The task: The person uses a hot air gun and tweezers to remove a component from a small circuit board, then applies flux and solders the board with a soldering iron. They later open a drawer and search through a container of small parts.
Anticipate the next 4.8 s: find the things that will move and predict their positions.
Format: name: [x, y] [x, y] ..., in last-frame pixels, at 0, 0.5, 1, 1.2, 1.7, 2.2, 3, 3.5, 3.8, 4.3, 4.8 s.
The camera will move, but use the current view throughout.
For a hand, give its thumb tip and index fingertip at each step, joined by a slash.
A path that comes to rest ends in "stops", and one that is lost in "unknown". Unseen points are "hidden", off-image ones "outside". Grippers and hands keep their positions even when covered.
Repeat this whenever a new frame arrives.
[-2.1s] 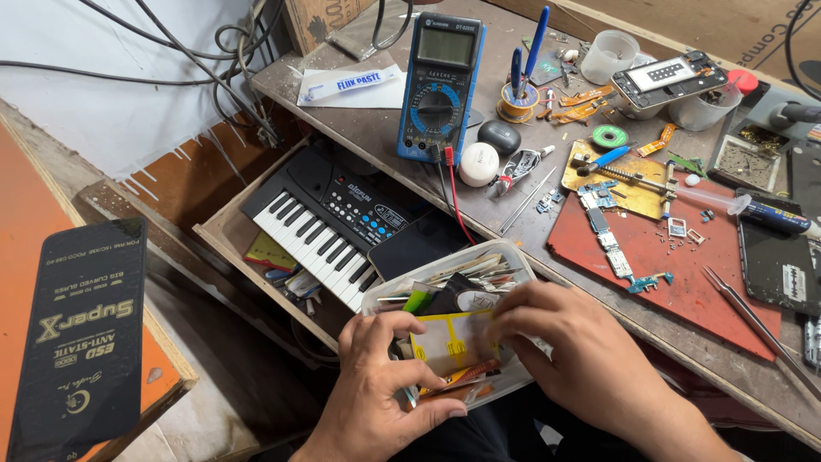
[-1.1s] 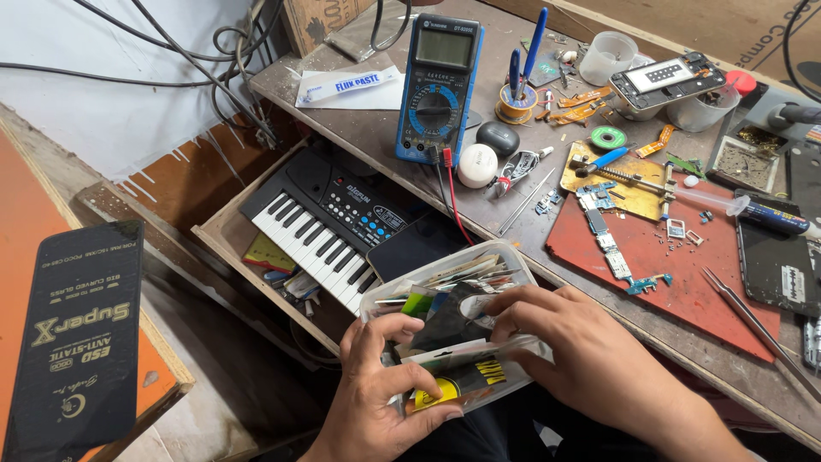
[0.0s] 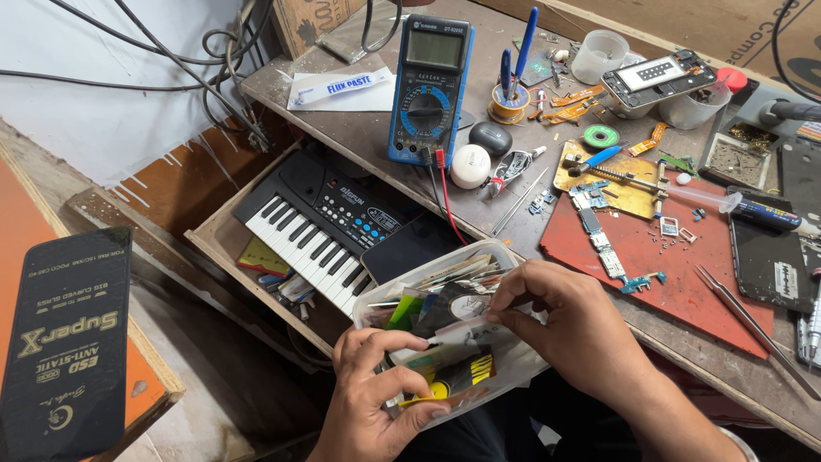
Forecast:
blue and white plastic parts packet: hidden hidden hidden hidden [450, 316] [446, 314] [459, 315] [459, 315] [459, 315] [457, 313] [456, 332]
yellow parts packet: [454, 379] [450, 380] [443, 379] [441, 386] [453, 384] [449, 390] [443, 394] [422, 404] stops
left hand: [447, 413]/[426, 398] [448, 408]/[421, 396] [443, 394]/[426, 373] [442, 397]/[428, 373] [444, 404]/[429, 392] [449, 413]/[439, 392] [448, 416]/[442, 394] [447, 415]/[443, 380] [446, 418]/[441, 401] stops
right hand: [500, 319]/[502, 309] [492, 337]/[500, 334] [489, 358]/[467, 340] [505, 370]/[471, 370] [492, 356]/[478, 336] [502, 363]/[480, 344] [514, 388]/[493, 373] [493, 374]/[466, 349] [480, 383]/[483, 371] [477, 374]/[461, 352] [477, 379]/[483, 371]

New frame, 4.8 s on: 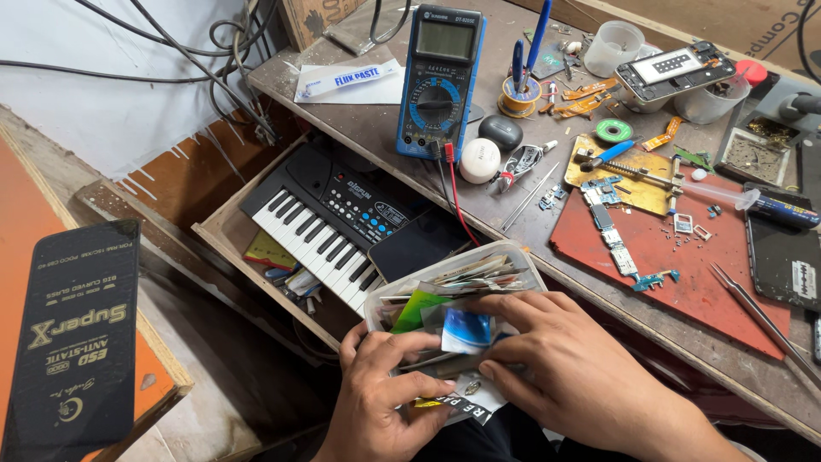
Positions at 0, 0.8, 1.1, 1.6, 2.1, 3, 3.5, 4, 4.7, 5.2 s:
blue and white plastic parts packet: [464, 329] [480, 306] [482, 327] [501, 320] [507, 317] [510, 333] [521, 334] [463, 373] [469, 381] [469, 381]
right hand: [485, 376]/[491, 368] [510, 342]/[499, 325] [503, 362]/[500, 342] [496, 342]/[498, 316] [513, 310]/[511, 296] [538, 406]/[531, 393] [561, 361]/[587, 353] [498, 389]/[486, 373] [498, 366]/[483, 348] [493, 353]/[480, 334]

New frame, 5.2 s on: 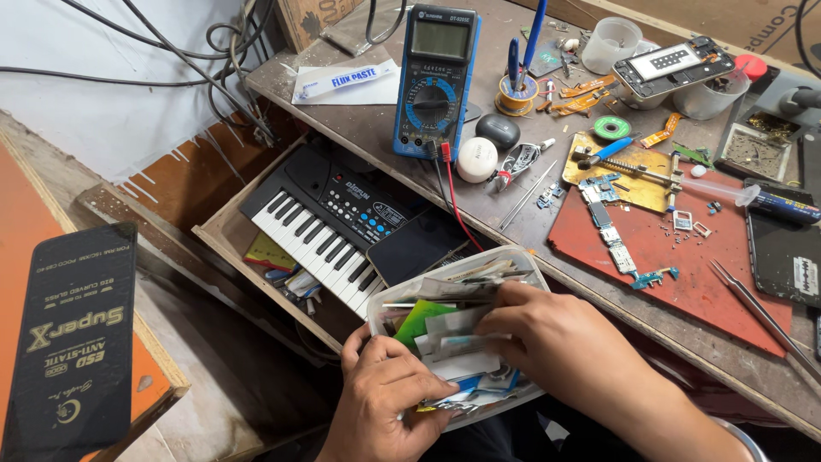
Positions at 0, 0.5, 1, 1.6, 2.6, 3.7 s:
right hand: [491, 353]/[478, 333] [489, 326]/[475, 312] [493, 323]/[486, 309] [494, 325]/[493, 304] [503, 345]/[479, 318] [507, 362]/[495, 345]

